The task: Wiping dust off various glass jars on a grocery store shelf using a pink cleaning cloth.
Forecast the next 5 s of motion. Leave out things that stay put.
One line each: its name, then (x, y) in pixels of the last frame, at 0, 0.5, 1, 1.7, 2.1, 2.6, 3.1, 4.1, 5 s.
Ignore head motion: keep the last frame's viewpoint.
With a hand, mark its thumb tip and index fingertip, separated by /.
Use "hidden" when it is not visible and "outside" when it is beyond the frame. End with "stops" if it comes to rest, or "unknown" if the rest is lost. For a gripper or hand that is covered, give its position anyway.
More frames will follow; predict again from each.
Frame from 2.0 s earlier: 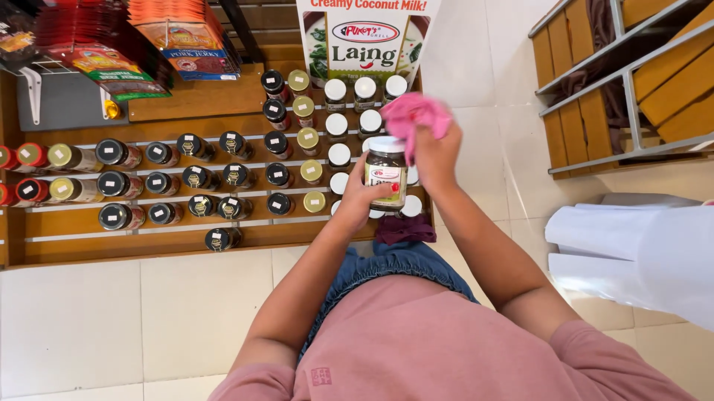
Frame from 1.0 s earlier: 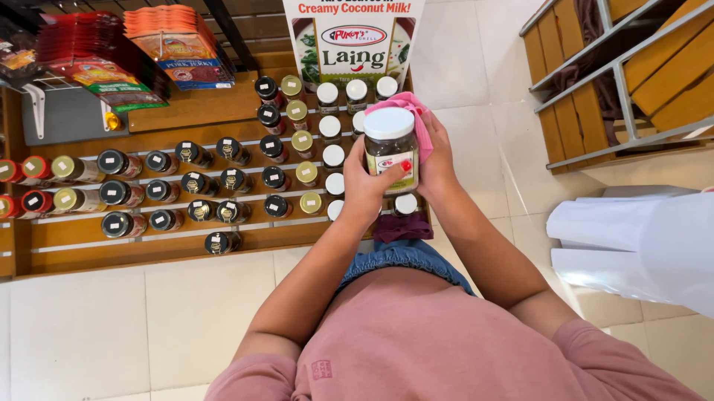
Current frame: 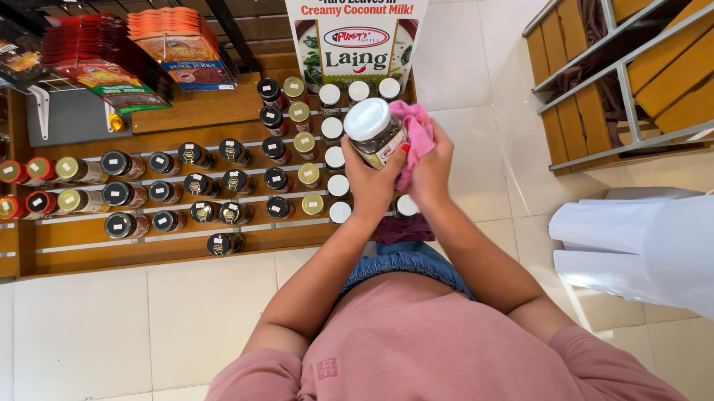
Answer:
pink cleaning cloth: (416, 134) (407, 137) (402, 132) (376, 165) (373, 171) (373, 180) (374, 179) (388, 194) (380, 208)
white-lidded Laing glass jar: (375, 135) (405, 182) (401, 172) (376, 185) (370, 182) (374, 184) (377, 183) stops
left hand: (403, 147)/(366, 125) (400, 190)/(412, 157) (404, 184)/(406, 145) (385, 197)/(378, 158) (360, 196)/(349, 178) (328, 209)/(330, 203) stops
right hand: (418, 119)/(407, 109) (406, 131)/(381, 133) (398, 132)/(383, 125) (375, 182)/(364, 156) (374, 190)/(363, 168) (377, 193)/(364, 176) (378, 193)/(365, 176) (389, 197)/(387, 183) (385, 228)/(376, 204)

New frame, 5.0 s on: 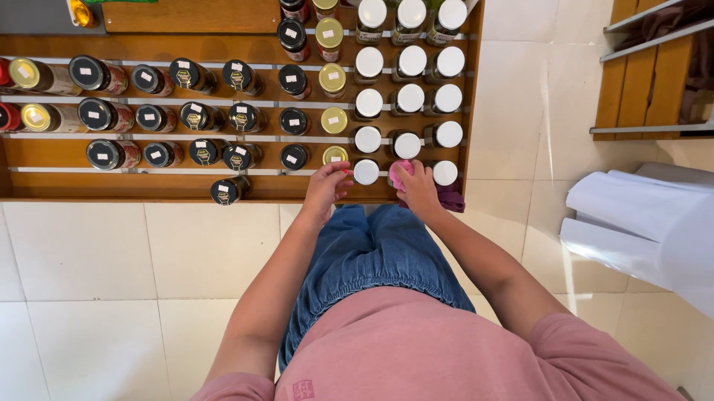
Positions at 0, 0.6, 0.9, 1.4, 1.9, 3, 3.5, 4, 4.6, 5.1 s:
pink cleaning cloth: (399, 173) (421, 154) (457, 135) (452, 137) (451, 164) (420, 169) (434, 170) (421, 134) (401, 167) (452, 155)
white-lidded Laing glass jar: (399, 176) (406, 166) (424, 155) (418, 110) (434, 123) (406, 182) (413, 186) (412, 156) (409, 134) (422, 189)
left hand: (343, 171)/(349, 164) (421, 194)/(416, 145) (437, 181)/(430, 139) (431, 127)/(423, 105) (461, 145)/(427, 105) (410, 187)/(412, 147) (402, 171)/(411, 144) (380, 138)/(418, 133) (370, 133)/(422, 134) (392, 141)/(432, 147)
right hand: (401, 195)/(396, 168) (416, 174)/(409, 139) (448, 136)/(445, 123) (448, 155)/(468, 110) (469, 129)/(444, 112) (409, 175)/(401, 148) (418, 174)/(408, 141) (412, 134)/(413, 111) (405, 192)/(402, 172) (438, 146)/(413, 125)

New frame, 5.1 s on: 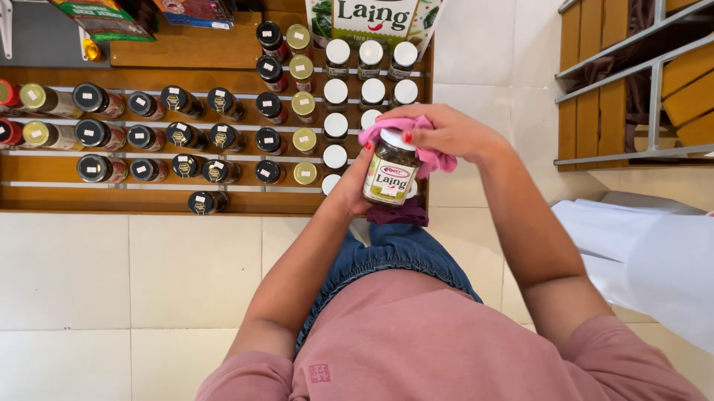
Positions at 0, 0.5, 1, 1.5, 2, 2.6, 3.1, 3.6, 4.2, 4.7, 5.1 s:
pink cleaning cloth: (415, 138) (380, 172) (361, 175) (362, 175) (364, 177) (362, 229) (379, 200) (370, 206) (392, 175) stops
dark purple cloth: (399, 213) (399, 213) (399, 213) (399, 213) (399, 213) (399, 213) (400, 202) (439, 178) (416, 68) (412, 57) (413, 89)
white-lidded Laing glass jar: (392, 168) (376, 183) (364, 184) (365, 185) (365, 183) (360, 173) stops
left hand: (369, 140)/(404, 148) (364, 160)/(379, 166) (345, 189)/(355, 192) (346, 190)/(354, 193) (352, 193)/(358, 196) (368, 208)/(362, 217) (383, 199)/(374, 184) (404, 193)/(396, 168) (399, 190)/(398, 165) stops
right hand: (402, 128)/(382, 114) (385, 192)/(367, 162) (368, 193)/(354, 178) (370, 193)/(355, 177) (373, 188)/(363, 175) (401, 221)/(395, 210) (404, 218)/(396, 206) (451, 164)/(440, 163) (425, 66)/(427, 39) (416, 90)/(410, 61) (415, 104)/(412, 96)

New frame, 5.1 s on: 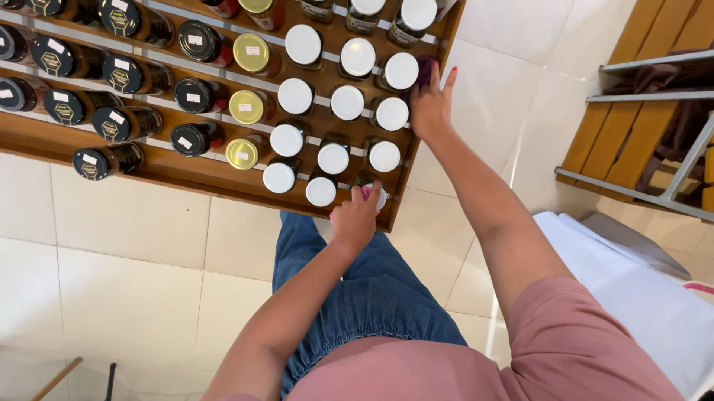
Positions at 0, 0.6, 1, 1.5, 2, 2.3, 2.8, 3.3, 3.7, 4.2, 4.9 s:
pink cleaning cloth: (366, 193) (365, 190) (366, 190) (363, 190) (358, 204) (315, 220) (249, 243) (326, 229) (405, 175) (379, 160) (368, 215)
dark purple cloth: (425, 76) (403, 133) (399, 165) (388, 222) (379, 228) (309, 244) (224, 182) (232, 185) stops
white-lidded Laing glass jar: (375, 196) (375, 196) (375, 196) (375, 196) (375, 196) (375, 196) (375, 196) (375, 196) (375, 196) (382, 196) (370, 210)
left hand: (375, 210)/(377, 182) (371, 209)/(376, 181) (369, 209)/(378, 181) (372, 209)/(377, 182) (365, 225)/(367, 198) (293, 258)/(290, 260) (251, 222)/(256, 224) (314, 199)/(336, 216) (376, 222)/(366, 187) (395, 203)/(363, 176) (388, 208)/(376, 194)
right hand: (421, 98)/(421, 83) (405, 159)/(407, 150) (397, 192)/(400, 181) (392, 235)/(398, 220) (377, 230)/(381, 217) (318, 249)/(309, 230) (249, 211)/(221, 189) (322, 240)/(326, 214) (396, 190)/(404, 170) (381, 181)/(370, 161) (377, 233)/(358, 217)

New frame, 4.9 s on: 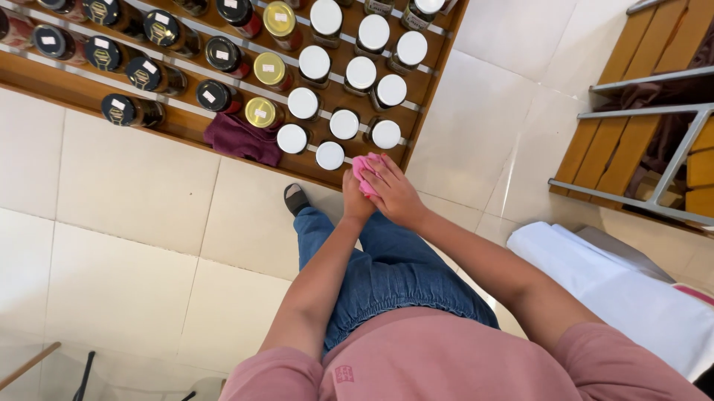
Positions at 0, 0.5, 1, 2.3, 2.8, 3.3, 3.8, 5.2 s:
pink cleaning cloth: (365, 174) (397, 151) (419, 132) (408, 150) (388, 105) (367, 177) (368, 164) (361, 151)
white-lidded Laing glass jar: (366, 178) (391, 177) (403, 159) (366, 130) (384, 164) (362, 187) (362, 169) (358, 157)
left hand: (382, 182)/(372, 166) (406, 189)/(388, 154) (424, 167)/(388, 133) (353, 122)/(380, 103) (378, 159)/(382, 128) (377, 208)/(375, 167) (338, 162)/(311, 135) (336, 163)/(310, 128)
right hand: (372, 193)/(355, 173) (406, 160)/(399, 142) (432, 126)/(402, 116) (389, 187)/(419, 149) (411, 100)/(397, 86) (370, 207)/(364, 173) (364, 185)/(366, 157) (354, 174)/(364, 141)

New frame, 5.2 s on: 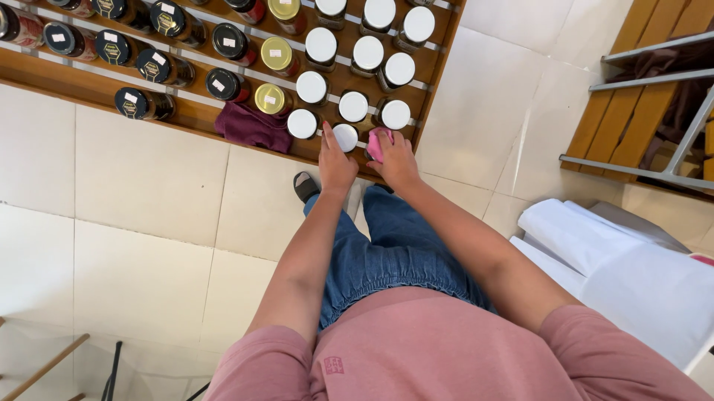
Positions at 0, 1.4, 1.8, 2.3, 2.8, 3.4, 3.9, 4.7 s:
pink cleaning cloth: (377, 143) (401, 105) (435, 122) (447, 99) (428, 85) (414, 130) (433, 92) (440, 126)
white-lidded Laing glass jar: (394, 115) (393, 114) (420, 147) (399, 101) (393, 107) (382, 70) (409, 115) (412, 114)
left hand: (351, 156)/(324, 122) (362, 158)/(355, 140) (422, 171)/(423, 127) (408, 125)/(396, 83) (399, 139)/(392, 85) (410, 101)/(361, 50) (410, 139)/(410, 96) (417, 149)/(420, 96)
right hand: (370, 167)/(380, 133) (407, 128)/(399, 97) (439, 152)/(421, 114) (450, 108)/(434, 83) (452, 79)/(418, 34) (435, 103)/(406, 81) (448, 69)/(453, 33) (423, 134)/(425, 85)

